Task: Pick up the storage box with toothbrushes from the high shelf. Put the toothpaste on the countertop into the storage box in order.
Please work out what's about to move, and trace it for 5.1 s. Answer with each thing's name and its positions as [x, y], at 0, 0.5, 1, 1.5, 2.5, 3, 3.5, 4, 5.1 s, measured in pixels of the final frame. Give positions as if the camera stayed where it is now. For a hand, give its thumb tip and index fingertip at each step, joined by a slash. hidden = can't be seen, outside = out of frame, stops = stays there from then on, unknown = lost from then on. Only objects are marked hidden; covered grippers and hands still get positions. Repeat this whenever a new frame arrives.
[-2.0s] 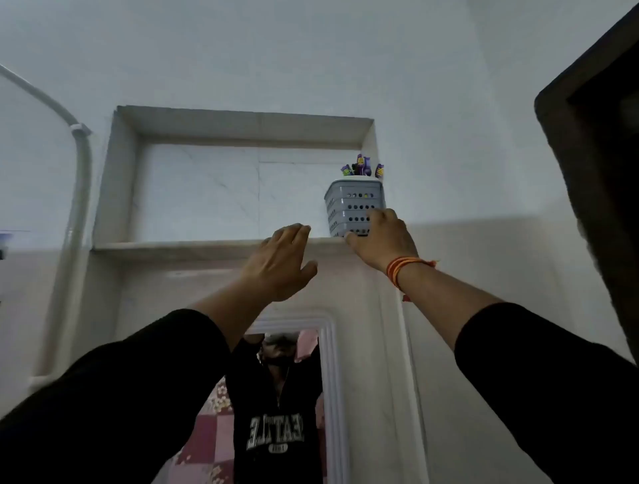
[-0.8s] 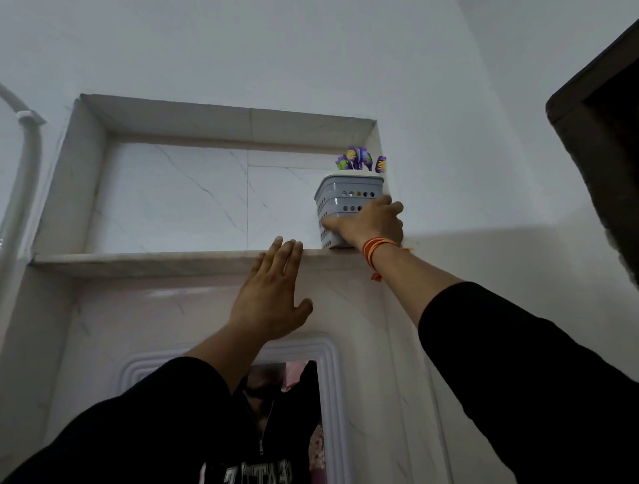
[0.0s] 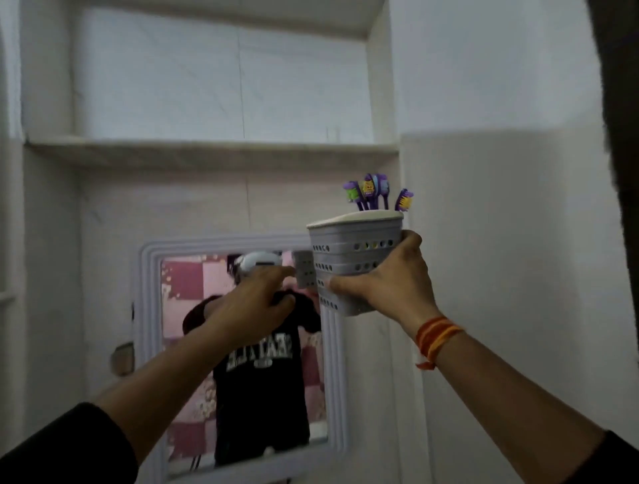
gray storage box with toothbrushes: [356, 259] outside outside outside outside outside outside outside outside
left hand: [294, 296]/[299, 271] outside outside outside outside outside outside outside outside
right hand: [327, 280]/[387, 236] outside outside outside outside outside outside outside outside

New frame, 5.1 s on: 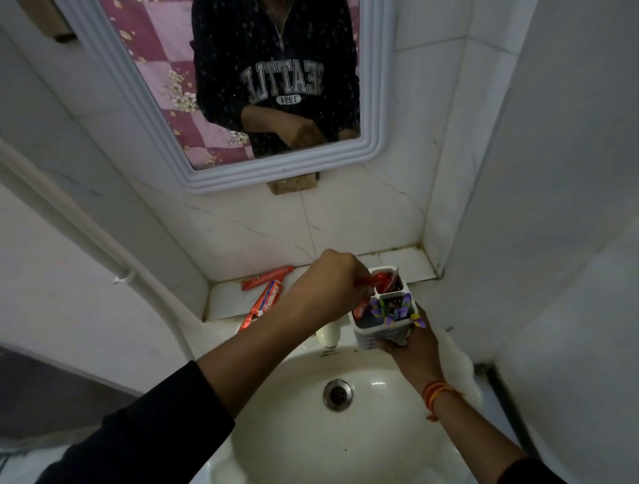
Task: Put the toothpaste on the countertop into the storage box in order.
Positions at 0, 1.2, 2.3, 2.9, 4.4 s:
small red toothpaste tube: [363, 289] [363, 316] stops
slim red toothpaste tube: hidden [280, 330] [351, 286] hidden hidden
wide red Colgate toothpaste tube: [262, 306] [262, 306] [262, 306] [262, 306] [359, 285]
left hand: [366, 286]/[368, 288] [287, 301]/[282, 300] [353, 286]/[355, 269] [313, 273]/[312, 272] [370, 270]/[367, 262]

